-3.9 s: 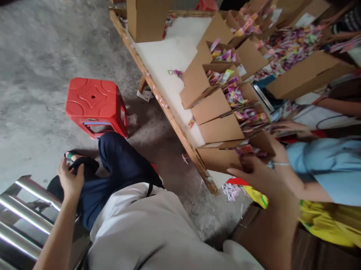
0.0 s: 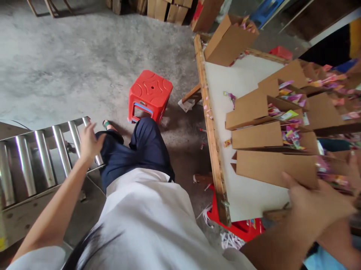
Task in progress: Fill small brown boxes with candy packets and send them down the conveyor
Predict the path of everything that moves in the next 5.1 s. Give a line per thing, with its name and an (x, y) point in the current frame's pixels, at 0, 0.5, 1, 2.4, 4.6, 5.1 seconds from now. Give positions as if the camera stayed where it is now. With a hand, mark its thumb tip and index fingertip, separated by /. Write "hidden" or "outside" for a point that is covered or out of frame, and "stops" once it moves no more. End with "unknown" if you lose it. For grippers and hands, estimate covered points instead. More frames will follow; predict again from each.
small brown box of candy: hidden (164, 125) (19, 164) (43, 162) hidden hidden
small brown box of candy: hidden hidden hidden hidden (278, 175) (129, 128)
left hand: (107, 136)/(98, 124) (137, 133)/(149, 137) outside (37, 151)/(48, 150) (150, 139)/(147, 132) unknown

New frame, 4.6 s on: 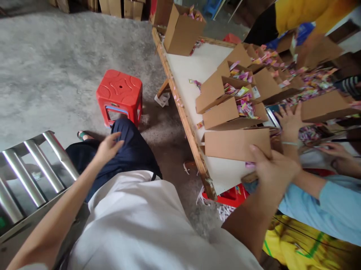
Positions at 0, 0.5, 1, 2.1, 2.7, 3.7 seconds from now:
small brown box of candy: (238, 145) (83, 134) outside outside outside outside
right hand: (241, 150)/(237, 150) (106, 173)/(116, 175) (17, 206)/(28, 201) (25, 183)/outside outside outside

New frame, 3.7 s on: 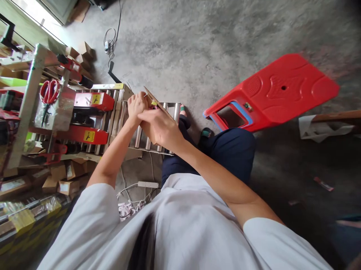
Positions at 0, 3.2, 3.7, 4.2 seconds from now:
left hand: (147, 100)/(147, 98) (246, 157)/(244, 147) unknown

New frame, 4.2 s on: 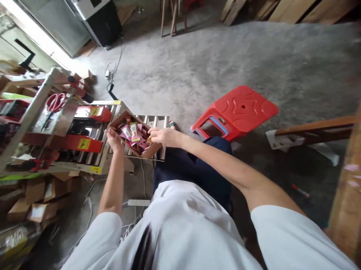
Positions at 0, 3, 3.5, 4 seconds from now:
small brown box of candy: hidden outside outside (141, 137)

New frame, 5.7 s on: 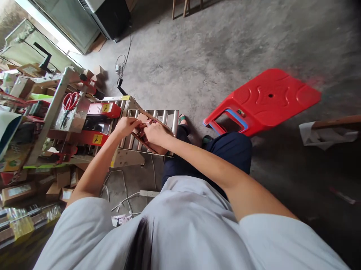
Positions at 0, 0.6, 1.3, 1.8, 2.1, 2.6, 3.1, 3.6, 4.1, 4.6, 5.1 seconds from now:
small brown box of candy: outside outside outside outside outside hidden outside outside (328, 131) (148, 122) (139, 122)
right hand: (148, 138)/(149, 137) (147, 136)/(147, 119) (173, 129)/(171, 125) (260, 161)/(254, 156) unknown

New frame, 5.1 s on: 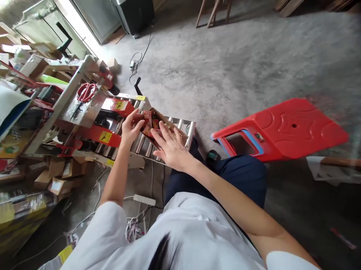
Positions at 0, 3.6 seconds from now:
left hand: (142, 121)/(137, 108) (129, 128)/(132, 121)
right hand: (154, 151)/(150, 131) (170, 157)/(167, 157)

